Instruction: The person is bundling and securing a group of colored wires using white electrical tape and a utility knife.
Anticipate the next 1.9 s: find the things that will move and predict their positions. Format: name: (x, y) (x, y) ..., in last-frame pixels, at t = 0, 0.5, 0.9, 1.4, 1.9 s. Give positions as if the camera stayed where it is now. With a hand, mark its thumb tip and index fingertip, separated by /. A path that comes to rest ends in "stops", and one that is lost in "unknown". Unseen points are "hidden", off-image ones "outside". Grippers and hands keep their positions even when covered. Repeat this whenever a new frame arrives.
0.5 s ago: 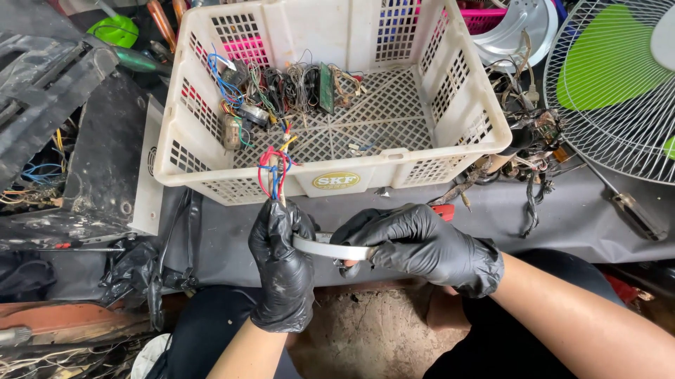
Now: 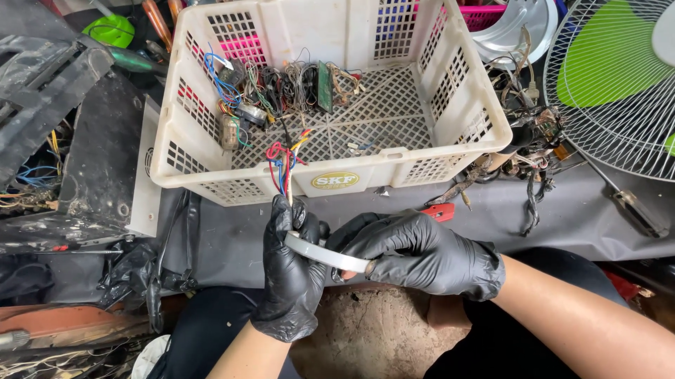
bundle of colored wires: (284, 175) (280, 172) (344, 207) (349, 202) (358, 204)
roll of white tape: (328, 254) (338, 255) (350, 257) (355, 253) (356, 255)
left hand: (282, 206)/(296, 229) (283, 209)/(311, 221) (329, 230)/(318, 244) (336, 228)/(319, 245) (344, 232)/(334, 234)
right hand: (355, 283)/(336, 260) (383, 284)/(350, 279) (357, 281)/(339, 257) (357, 276)/(343, 256) (354, 272)/(349, 270)

